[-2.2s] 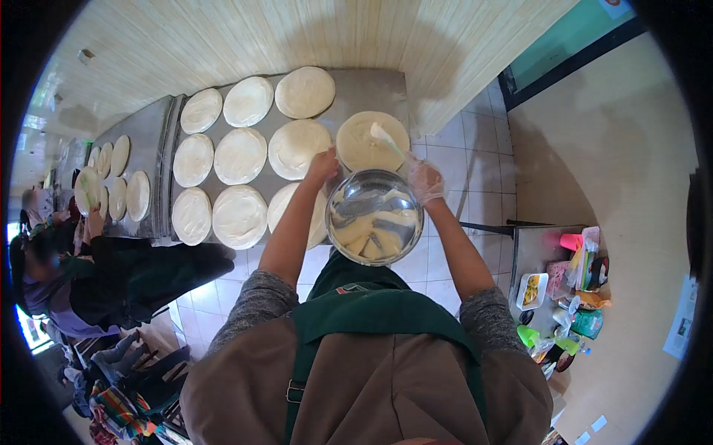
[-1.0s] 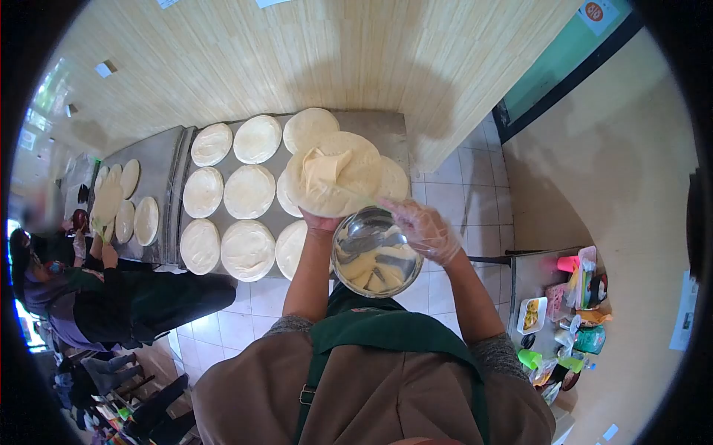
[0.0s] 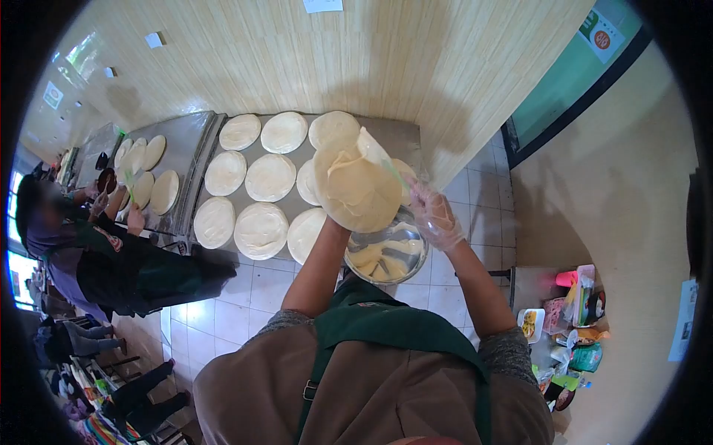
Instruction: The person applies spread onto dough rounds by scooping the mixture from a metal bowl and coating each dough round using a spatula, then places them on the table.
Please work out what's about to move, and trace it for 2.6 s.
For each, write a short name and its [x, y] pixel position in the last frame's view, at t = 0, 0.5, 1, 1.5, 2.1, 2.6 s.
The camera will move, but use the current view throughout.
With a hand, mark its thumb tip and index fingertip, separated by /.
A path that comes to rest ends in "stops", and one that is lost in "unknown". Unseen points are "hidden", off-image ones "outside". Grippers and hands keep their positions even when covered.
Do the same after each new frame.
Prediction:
green spatula: [384, 164] [382, 213] [364, 198] [340, 211] [370, 196] [387, 189]
dough round: [356, 184] [334, 183] [350, 196] [353, 203] [356, 203] [344, 201]
left hand: [335, 170]/[359, 160] [320, 173]/[339, 157] [345, 187]/[362, 173] [340, 191]/[361, 180] [338, 190]/[359, 176] [322, 194]/[338, 172]
right hand: [408, 202]/[403, 179] [445, 227]/[423, 211] [397, 241]/[387, 217] [397, 234]/[378, 202] [401, 238]/[391, 209] [431, 224]/[420, 200]

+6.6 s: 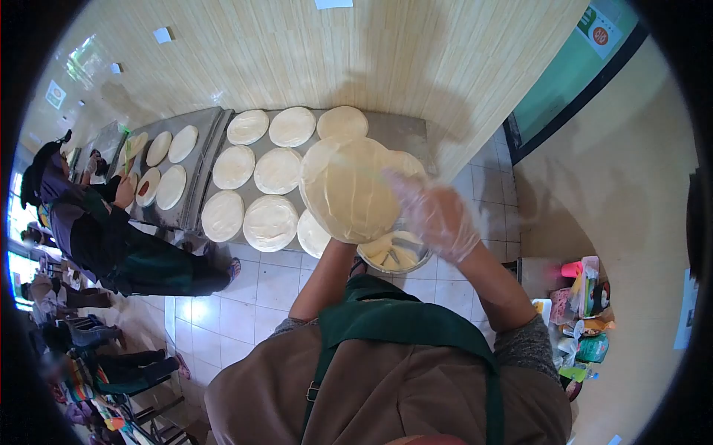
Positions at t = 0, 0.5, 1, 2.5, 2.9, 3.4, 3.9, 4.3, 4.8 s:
green spatula: [359, 168] [339, 178] [350, 196] [417, 158] [405, 116] [344, 148] [364, 151] [352, 169] [338, 222]
dough round: hidden hidden [353, 188] [344, 166] [350, 174] [356, 182] [348, 178] [338, 179] [324, 176]
right hand: [407, 202]/[391, 175] [398, 203]/[377, 177] [412, 206]/[390, 190] [463, 180]/[454, 164] [443, 137]/[435, 130] [401, 171]/[384, 152] [398, 179]/[405, 177] [394, 200]/[397, 194] [395, 224]/[397, 216]

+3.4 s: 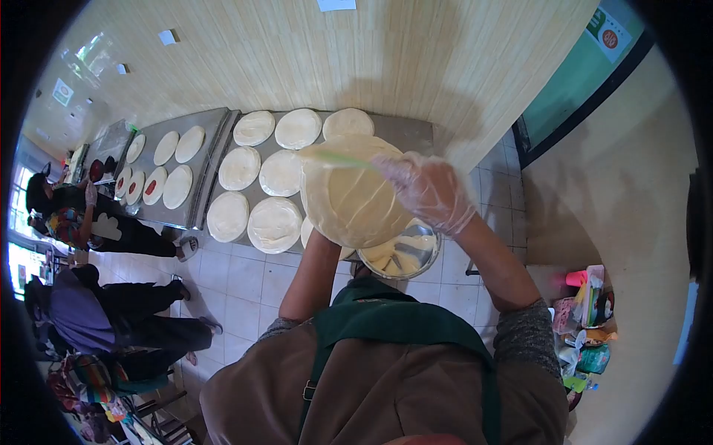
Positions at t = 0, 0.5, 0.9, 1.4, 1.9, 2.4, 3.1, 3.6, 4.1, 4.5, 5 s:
green spatula: [340, 160] [362, 162] [351, 180] [334, 235] [366, 180] [369, 213] [433, 130] [392, 118] [323, 138] [300, 191] [429, 188]
dough round: [355, 191] [347, 187] [338, 187] [324, 184] [322, 184] [315, 175] [345, 183] [354, 190] [364, 197] [350, 195] [315, 160]
left hand: [326, 173]/[350, 159] [319, 180]/[337, 158] [307, 175]/[330, 161] [295, 174]/[316, 160] [294, 175]/[314, 159] [295, 170]/[313, 153] [308, 185]/[325, 169] [319, 181]/[336, 167] [335, 174]/[359, 164] [324, 170]/[347, 154] [289, 164]/[311, 132]
right hand: [398, 184]/[381, 164] [396, 191]/[403, 189] [392, 212]/[395, 206] [391, 238]/[393, 229] [412, 218]/[416, 211] [413, 231]/[418, 224] [453, 161]/[444, 157] [420, 143]/[416, 150] [362, 131]/[373, 127] [360, 183]/[351, 178] [458, 220]/[457, 210]

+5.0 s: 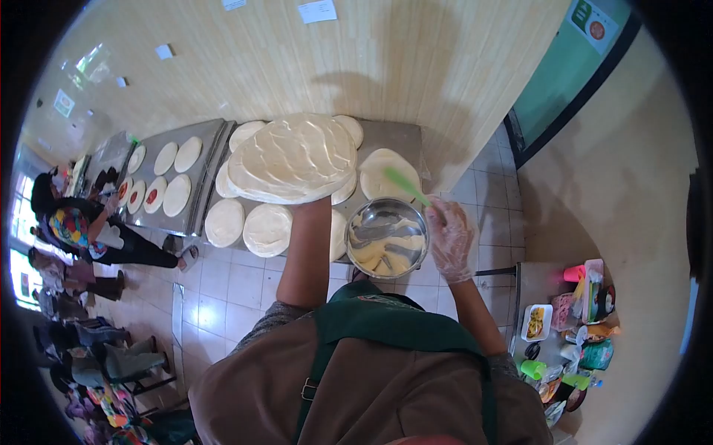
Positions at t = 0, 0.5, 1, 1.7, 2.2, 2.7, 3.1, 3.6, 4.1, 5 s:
green spatula: [401, 181] [465, 182] [453, 194] [453, 187] [448, 190] [438, 208] [433, 208] [417, 220] [418, 222] [390, 259]
dough round: [293, 159] [373, 136] [388, 135] stops
metal bowl: [387, 238] [387, 238] [387, 238] [387, 238] [387, 238] [387, 238] [387, 238] [387, 238] [389, 240] [396, 224]
left hand: [270, 165]/[289, 134] [345, 119]/[367, 113] [358, 138]/[378, 132] [356, 135]/[376, 151] [383, 168]/[368, 158] [379, 178]/[365, 164] [378, 175]/[365, 166] [367, 187]/[362, 186] [362, 203]/[362, 205] [384, 191]/[382, 189]
right hand: [431, 210]/[430, 201] [473, 213]/[474, 208] [459, 213]/[458, 214] [458, 208]/[458, 206] [453, 212]/[453, 213] [441, 229]/[441, 231] [437, 231]/[438, 233] [423, 238]/[429, 236] [433, 234]/[437, 238] [409, 273]/[409, 275]

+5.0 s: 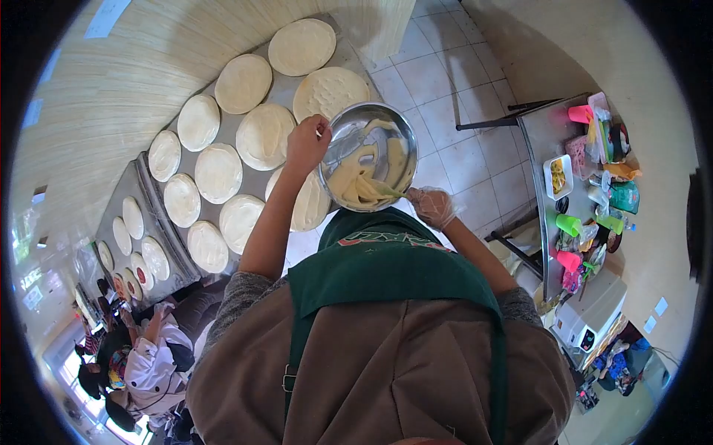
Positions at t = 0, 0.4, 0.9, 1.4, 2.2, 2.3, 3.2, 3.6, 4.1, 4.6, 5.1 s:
green spatula: [381, 190] [367, 198] [344, 110] [342, 90] [298, 92] [288, 111] [256, 151] [234, 119] [267, 129] [274, 118] [223, 160]
dough round: [331, 95] [331, 95] [331, 95] [327, 97] [281, 102] [285, 111] [260, 126] [254, 144] [241, 172] [245, 169] [249, 166]
metal bowl: [367, 157] [364, 162] [360, 168] stops
left hand: [330, 129]/[325, 127] [316, 140]/[313, 139] [312, 153]/[308, 150] [310, 109]/[308, 122] [245, 103]/[268, 86] [245, 114]/[261, 91] [224, 136]/[238, 103] [204, 159]/[226, 121] [214, 190]/[225, 146] unknown
right hand: [409, 197]/[410, 197] [393, 207]/[395, 213] [386, 123]/[390, 131] [369, 103]/[371, 100] [340, 109]/[329, 97] [335, 129]/[320, 113] [314, 167]/[295, 146] [311, 139]/[274, 117] [347, 157]/[314, 129] [339, 157]/[313, 124] [317, 175]/[262, 157]

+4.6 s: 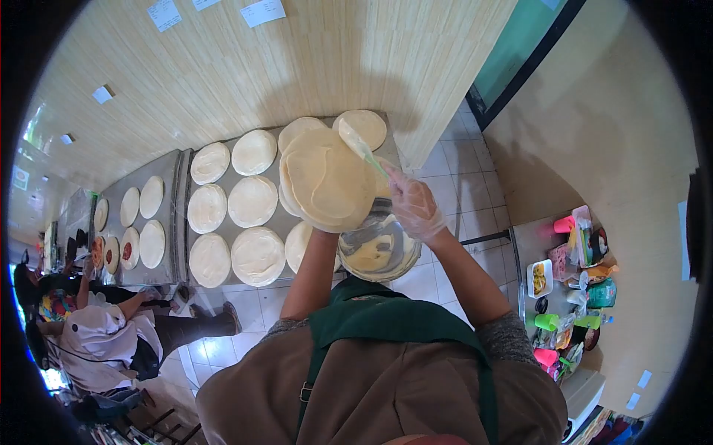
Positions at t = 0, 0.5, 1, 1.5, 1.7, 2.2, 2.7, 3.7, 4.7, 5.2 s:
green spatula: [363, 150] [328, 153] [340, 161] [350, 145] [337, 210] [324, 208] [320, 194] [339, 157] [393, 234] [399, 240]
dough round: [320, 178] [323, 179] [326, 179] [311, 179] [305, 179] [292, 179] [295, 185] hidden hidden hidden
right hand: [393, 190]/[384, 164] [380, 192]/[357, 162] [384, 204]/[370, 174] [399, 179]/[387, 155] [392, 220]/[373, 198] [373, 220]/[356, 201] [366, 221]/[352, 201] [386, 169]/[374, 155] [419, 248]/[416, 249] [421, 248]/[422, 249]

